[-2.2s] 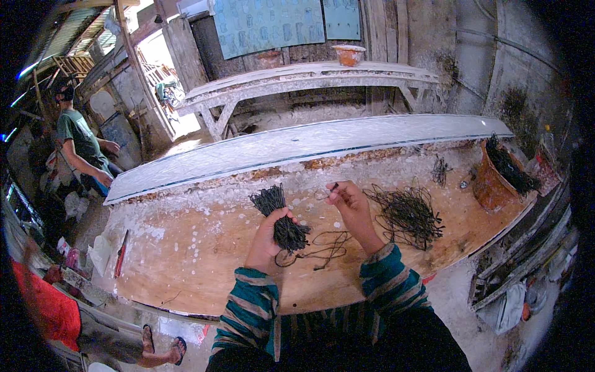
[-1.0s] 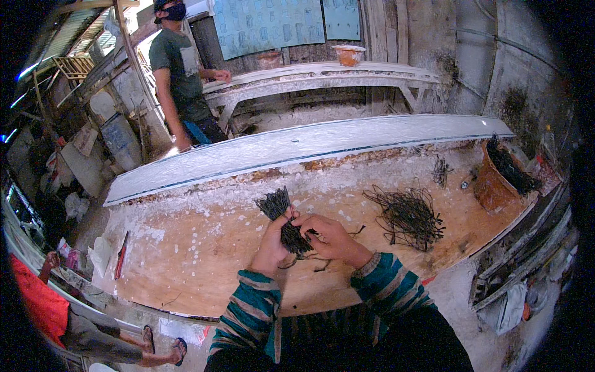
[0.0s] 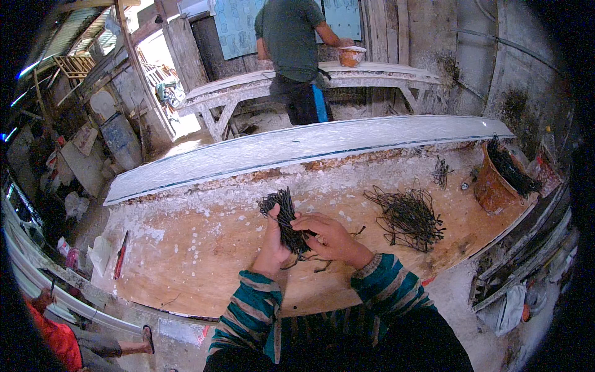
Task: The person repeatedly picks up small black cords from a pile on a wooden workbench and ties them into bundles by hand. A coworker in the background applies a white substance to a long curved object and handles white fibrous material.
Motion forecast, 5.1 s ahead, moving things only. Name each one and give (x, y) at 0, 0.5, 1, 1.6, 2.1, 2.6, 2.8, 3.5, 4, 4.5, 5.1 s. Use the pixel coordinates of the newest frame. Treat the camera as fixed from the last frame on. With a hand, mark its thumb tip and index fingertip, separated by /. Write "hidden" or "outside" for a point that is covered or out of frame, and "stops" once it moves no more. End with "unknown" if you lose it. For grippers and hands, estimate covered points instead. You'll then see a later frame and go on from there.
bundle of black cords: (285, 221) (287, 221) (287, 223) (261, 215) (262, 215) (270, 218) (279, 224) (298, 228) (270, 217) (263, 215) (268, 216)
small black cord: (324, 266) (324, 266) (324, 266) (317, 249) (316, 250) (321, 196) (332, 216) (304, 221) hidden hidden hidden
small black cord: (357, 232) (357, 232) (357, 232) (357, 232) (357, 232) (357, 232) (357, 232) (357, 232) (357, 232) (322, 237) (323, 238)
left hand: (273, 203)/(291, 212) (272, 208)/(291, 206) (289, 209)/(295, 206) (259, 199)/(260, 203) (260, 201)/(263, 199) (269, 203)/(273, 201) (281, 207)/(284, 207) (292, 214)/(308, 215) (271, 205)/(271, 203) (261, 202)/(262, 199) (269, 203)/(270, 201)
right hand: (309, 237)/(297, 227) (309, 236)/(298, 224) (311, 240)/(296, 231) (324, 247)/(320, 238) (330, 249)/(329, 246) (330, 208)/(327, 203) (330, 204)/(327, 200) (312, 231)/(301, 227) (324, 224)/(317, 215) (325, 243)/(322, 241) (322, 242)/(322, 240)

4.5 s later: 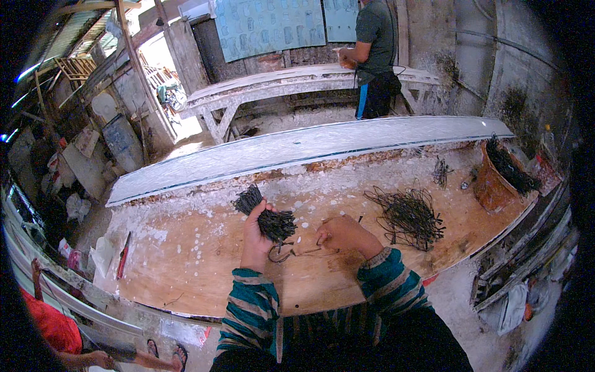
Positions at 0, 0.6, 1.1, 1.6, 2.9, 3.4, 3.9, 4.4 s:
bundle of black cords: (265, 215) (270, 216) (289, 224) (308, 232) (262, 216) (266, 218) (285, 224) (283, 222)
small black cord: (324, 236) (324, 238) (323, 217) (319, 220) hidden hidden hidden hidden
small black cord: (311, 251) (311, 251) (311, 251) (311, 251) (299, 256) (306, 244) (305, 221) (293, 212)
left hand: (264, 202)/(264, 200) (271, 204)/(272, 202) (295, 214)/(297, 209) (318, 227)/(318, 218) (263, 200)/(264, 210) (267, 203)/(267, 205) (289, 214)/(300, 208) (284, 211)/(296, 208)
right hand: (326, 243)/(323, 241) (324, 242)/(324, 240) (327, 204)/(328, 202) (318, 211)/(320, 206) (303, 260)/(299, 256) (306, 257)/(304, 253) (314, 224)/(312, 220) (312, 231)/(306, 225)

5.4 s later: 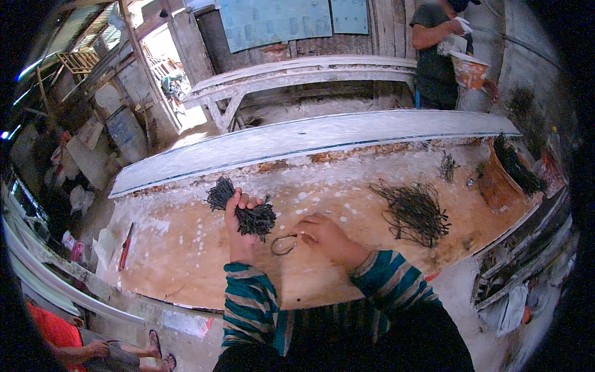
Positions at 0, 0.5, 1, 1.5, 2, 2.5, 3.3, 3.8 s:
bundle of black cords: (241, 208) (270, 211) (294, 222) (301, 227) (287, 219) (284, 218) (292, 219) (293, 219)
small black cord: (284, 245) (303, 216) (316, 215) (323, 215) (311, 214) (308, 210) (310, 215) (314, 201)
left hand: (236, 194)/(239, 192) (272, 199)/(279, 200) (302, 215)/(309, 200) (309, 219)/(316, 212) (293, 207)/(303, 203) (289, 205)/(299, 203) (299, 209)/(307, 211) (300, 208)/(306, 199)
right hand: (304, 236)/(296, 231) (314, 219)/(309, 215) (326, 210)/(326, 205) (319, 217)/(319, 211) (326, 212)/(321, 209) (315, 213)/(311, 208) (318, 220)/(314, 214) (328, 207)/(329, 203)

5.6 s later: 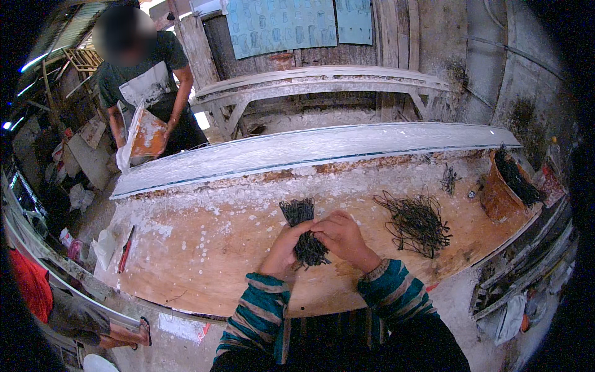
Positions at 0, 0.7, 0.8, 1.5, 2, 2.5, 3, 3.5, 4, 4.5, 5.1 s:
bundle of black cords: (305, 232) (307, 247) (308, 247) (308, 250) (311, 241) (317, 240) (319, 238) (322, 239) stops
small black cord: (311, 227) hidden hidden hidden (315, 227) (319, 225) stops
left hand: (312, 222)/(315, 223) (314, 241)/(318, 234) (316, 242)/(320, 233) (320, 238)/(314, 221) (313, 225)/(311, 218) (316, 221)/(317, 222) (317, 220)/(317, 211) (320, 223)/(318, 208) (323, 224)/(324, 208) (322, 227)/(321, 202) (321, 224)/(321, 211)
right hand: (318, 235)/(315, 230) (312, 254)/(307, 246) (312, 253)/(309, 246) (315, 252)/(316, 244) (319, 236)/(321, 232) (322, 229)/(325, 227) (327, 224)/(332, 224) (328, 226)/(334, 226) (327, 227)/(331, 228) stops

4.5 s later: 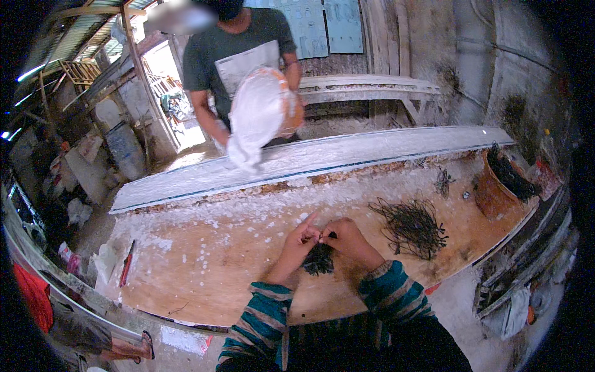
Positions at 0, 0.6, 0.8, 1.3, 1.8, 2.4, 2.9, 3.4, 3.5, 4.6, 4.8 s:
left hand: (319, 239)/(317, 214) (318, 236)/(318, 223) (318, 237)/(317, 223) (317, 237)/(321, 223) (318, 238)/(322, 224) (317, 237)/(321, 224) (308, 236)/(310, 225) (310, 239)/(313, 226) (310, 239)/(313, 226) (310, 243)/(316, 240) (311, 239)/(312, 234)

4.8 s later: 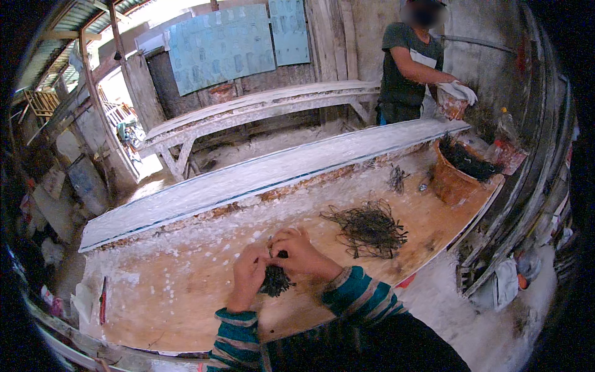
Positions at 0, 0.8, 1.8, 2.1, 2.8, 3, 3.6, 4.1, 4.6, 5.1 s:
bundle of black cords: (276, 273) (273, 254) (260, 245) (266, 247) (265, 252) (265, 253) (273, 257) (270, 248) (271, 254) (274, 254)
small black cord: hidden hidden (264, 242) (269, 247) (270, 246) (271, 247) (277, 246) (274, 243) (277, 245) (280, 240)
left hand: (266, 255)/(266, 250) (263, 247)/(268, 237) (251, 243)/(254, 237) (263, 248)/(263, 240) (269, 250)/(267, 240) (269, 251)/(267, 240) (275, 253)/(276, 242) (273, 248)/(270, 242) (276, 252)/(272, 242) (279, 253)/(278, 245)
right hand: (272, 263)/(277, 257) (275, 253)/(270, 245) (277, 240)/(278, 235) (272, 252)/(271, 241) (275, 244)/(275, 244) (277, 240)/(277, 243) (279, 237)/(281, 241) (278, 236)/(279, 239) (279, 237)/(281, 239) (286, 230)/(287, 233)

